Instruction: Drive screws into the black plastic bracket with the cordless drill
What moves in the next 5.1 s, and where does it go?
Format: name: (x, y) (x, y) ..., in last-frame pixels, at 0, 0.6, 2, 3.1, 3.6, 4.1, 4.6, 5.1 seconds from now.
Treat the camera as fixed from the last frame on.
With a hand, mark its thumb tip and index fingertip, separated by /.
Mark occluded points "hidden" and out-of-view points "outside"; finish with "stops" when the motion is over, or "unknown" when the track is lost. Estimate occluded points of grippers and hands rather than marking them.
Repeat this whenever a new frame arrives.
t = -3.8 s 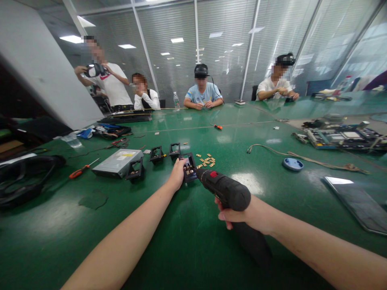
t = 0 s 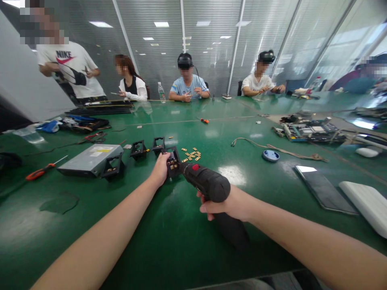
black cordless drill: (212, 185) (213, 186) (212, 189) (212, 188) (212, 187) (213, 187) (216, 193) (215, 194)
left hand: (171, 153)/(171, 154) (172, 153)/(171, 154) (175, 161)/(172, 156) (173, 154)/(172, 155) (163, 148)/(173, 154) stops
right hand: (200, 214)/(202, 199) (200, 214)/(204, 200) (198, 215)/(202, 202) (198, 215)/(202, 202) (200, 219)/(195, 197) (199, 217)/(201, 202) (200, 224)/(204, 205) (198, 225)/(202, 208)

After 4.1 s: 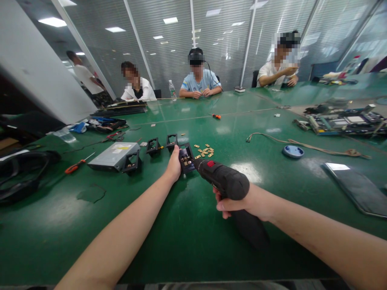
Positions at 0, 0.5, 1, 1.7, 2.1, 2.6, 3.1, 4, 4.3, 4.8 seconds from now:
black cordless drill: (229, 183) (231, 189) (230, 190) (230, 189) (228, 188) (227, 187) (224, 192) (223, 192) (225, 190) (228, 188)
right hand: (215, 213)/(216, 197) (215, 219)/(218, 201) (214, 220)/(217, 204) (214, 218)/(220, 205) (213, 219)/(217, 200) (219, 225)/(206, 199) (215, 226)/(215, 208) (215, 226)/(217, 209) (217, 224)/(218, 208) (218, 223)/(217, 202)

